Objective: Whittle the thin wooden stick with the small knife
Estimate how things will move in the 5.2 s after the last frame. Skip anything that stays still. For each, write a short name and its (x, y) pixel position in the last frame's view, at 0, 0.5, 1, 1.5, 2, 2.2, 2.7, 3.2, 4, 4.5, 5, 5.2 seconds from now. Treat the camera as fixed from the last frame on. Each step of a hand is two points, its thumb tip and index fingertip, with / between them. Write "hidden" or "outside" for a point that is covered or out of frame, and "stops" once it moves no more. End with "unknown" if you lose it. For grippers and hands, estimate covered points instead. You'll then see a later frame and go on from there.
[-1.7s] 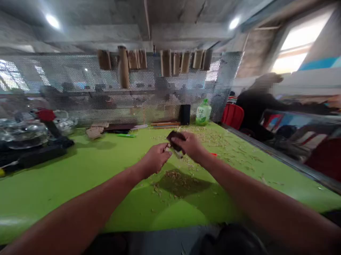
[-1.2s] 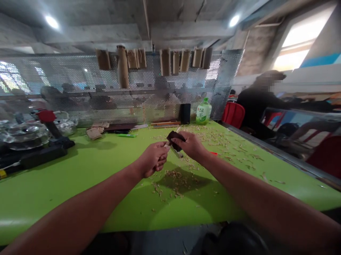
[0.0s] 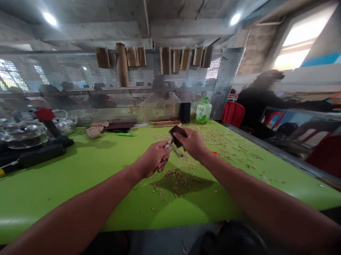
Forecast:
thin wooden stick: (170, 140) (171, 138) (171, 138) (171, 137) (170, 139) (169, 138) (169, 136) (169, 138) (167, 142) (167, 145) (161, 118) (166, 122)
dark folded sandpaper: (178, 135) (181, 132) (180, 132) (181, 131) (179, 133) (177, 134) (179, 134) (177, 137) (176, 138) (175, 141) (174, 148) (175, 142)
left hand: (174, 148)/(172, 150) (173, 147)/(170, 150) (174, 149)/(173, 150) (173, 148)/(171, 148) (170, 148)/(167, 147) (171, 149)/(169, 148) (172, 150)/(174, 145) (171, 150)/(174, 146) (169, 151)/(172, 148) (171, 153)/(171, 152) (160, 135)/(162, 131) (165, 139)/(164, 131)
right hand: (174, 134)/(176, 138) (175, 132)/(176, 136) (174, 134)/(176, 137) (175, 132)/(176, 135) (173, 135)/(173, 137) (172, 135)/(174, 138) (173, 135)/(174, 137) (172, 138)/(174, 139) (172, 138)/(174, 140) (171, 140)/(174, 143) (173, 148)/(178, 150) (172, 143)/(173, 147)

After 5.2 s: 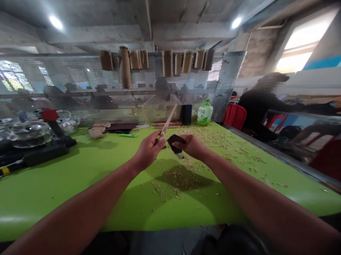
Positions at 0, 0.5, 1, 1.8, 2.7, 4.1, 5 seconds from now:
thin wooden stick: (167, 123) (178, 129) (162, 127) (159, 127) (165, 134) (156, 134) (159, 133)
dark folded sandpaper: (176, 143) (178, 143) (173, 144) (166, 149) (172, 149) (163, 150) (169, 151)
left hand: (166, 140)/(165, 132) (172, 148)/(172, 142) (166, 139)/(165, 143) (165, 146)/(163, 149) (168, 149)/(166, 145) (163, 145)/(163, 152) (166, 146)/(162, 152)
right hand: (173, 144)/(174, 148) (171, 149)/(170, 147) (172, 148)/(174, 145) (170, 150)/(168, 142) (171, 146)/(171, 149) (167, 157)/(162, 147) (164, 149)/(167, 156)

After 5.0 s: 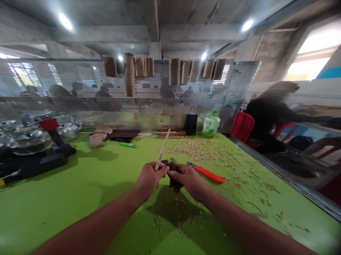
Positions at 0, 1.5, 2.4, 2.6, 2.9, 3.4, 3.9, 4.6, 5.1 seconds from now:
thin wooden stick: (163, 150) (178, 157) (178, 159) (173, 157) (166, 154) (173, 152) (170, 151) (166, 150) (176, 156)
dark folded sandpaper: (172, 172) (175, 164) (175, 167) (173, 165) (185, 157) (182, 161) (175, 164) (179, 162) (175, 163)
left hand: (170, 166)/(165, 172) (175, 169)/(172, 179) (175, 170)/(173, 181) (179, 177)/(179, 184) (164, 163)/(167, 167) (170, 165)/(171, 169) (177, 173)/(176, 181) (165, 161)/(166, 165) (174, 169)/(170, 180)
right hand: (167, 171)/(169, 177) (175, 167)/(180, 174) (174, 168)/(178, 176) (173, 169)/(177, 176) (183, 160)/(189, 169) (181, 162)/(187, 171) (175, 167)/(181, 174) (178, 164)/(185, 171) (174, 166)/(179, 172)

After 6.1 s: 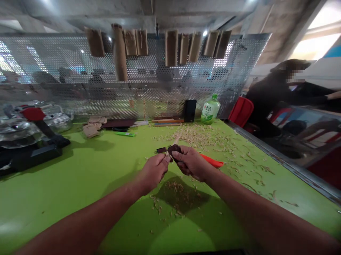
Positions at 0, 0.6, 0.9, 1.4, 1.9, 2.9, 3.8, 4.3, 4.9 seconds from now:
thin wooden stick: (170, 151) (171, 149) (171, 151) (171, 151) (160, 129) (167, 130) (169, 136) (169, 136) (171, 154)
left hand: (172, 158)/(168, 166) (172, 156)/(173, 162) (172, 158)/(168, 168) (173, 157)/(172, 164) (160, 146)/(162, 151) (164, 150)/(166, 155) (165, 151)/(167, 157) (166, 152)/(167, 159) (173, 158)/(170, 167)
right hand: (171, 153)/(174, 157) (176, 149)/(183, 155) (172, 154)/(174, 159) (174, 151)/(180, 157) (176, 152)/(183, 158) (177, 150)/(186, 158) (177, 150)/(184, 157) (176, 154)/(181, 159) (173, 154)/(179, 160)

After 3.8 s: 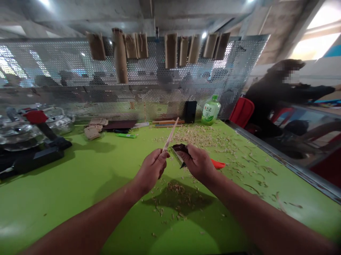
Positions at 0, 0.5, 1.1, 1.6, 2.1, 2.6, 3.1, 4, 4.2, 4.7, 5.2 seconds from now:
thin wooden stick: (170, 137) (170, 137) (172, 155) (171, 143) (174, 150) (172, 152) (170, 155) (172, 151) (171, 154) (172, 158) (173, 152)
dark folded sandpaper: (181, 149) (176, 153) (175, 153) (185, 143) (185, 138) (179, 145) (176, 150) (182, 140) (176, 149) (176, 151) (180, 143)
left hand: (166, 152)/(168, 158) (168, 153)/(168, 160) (174, 159)/(171, 168) (168, 155)/(173, 161) (171, 157)/(175, 165) (170, 157)/(174, 165) (170, 157)/(173, 164) (170, 157)/(173, 166) (172, 157)/(173, 167) (173, 160)/(171, 171) (173, 160)/(168, 170)
right hand: (178, 151)/(185, 158) (177, 155)/(182, 160) (174, 156)/(180, 161) (183, 145)/(185, 151) (181, 145)/(185, 152) (178, 148)/(183, 154) (176, 151)/(182, 156) (179, 147)/(181, 153) (175, 152)/(180, 157) (177, 151)/(182, 157) (180, 143)/(188, 151)

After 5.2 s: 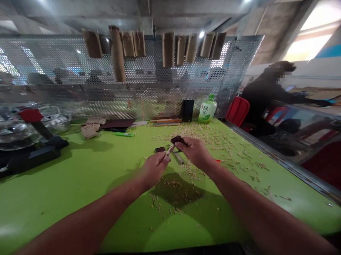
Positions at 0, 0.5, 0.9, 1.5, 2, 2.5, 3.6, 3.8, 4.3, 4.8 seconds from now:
dark folded sandpaper: (177, 141) (178, 143) (176, 143) (184, 135) (179, 139) (177, 144) (173, 149) (181, 140) stops
left hand: (171, 158)/(166, 167) (170, 158)/(167, 167) (168, 154)/(163, 165) (170, 156)/(167, 165) (170, 158)/(167, 168) (168, 160)/(167, 167) (166, 159)/(167, 155) (165, 157)/(166, 150) (165, 157)/(167, 151) (166, 153)/(167, 147)
right hand: (178, 141)/(186, 149) (178, 142)/(181, 147) (173, 148)/(180, 153) (179, 141)/(183, 147) (178, 143)/(184, 149) (178, 143)/(185, 149) (175, 147)/(181, 153) (178, 142)/(185, 149) (177, 143)/(184, 149) (179, 141)/(183, 147)

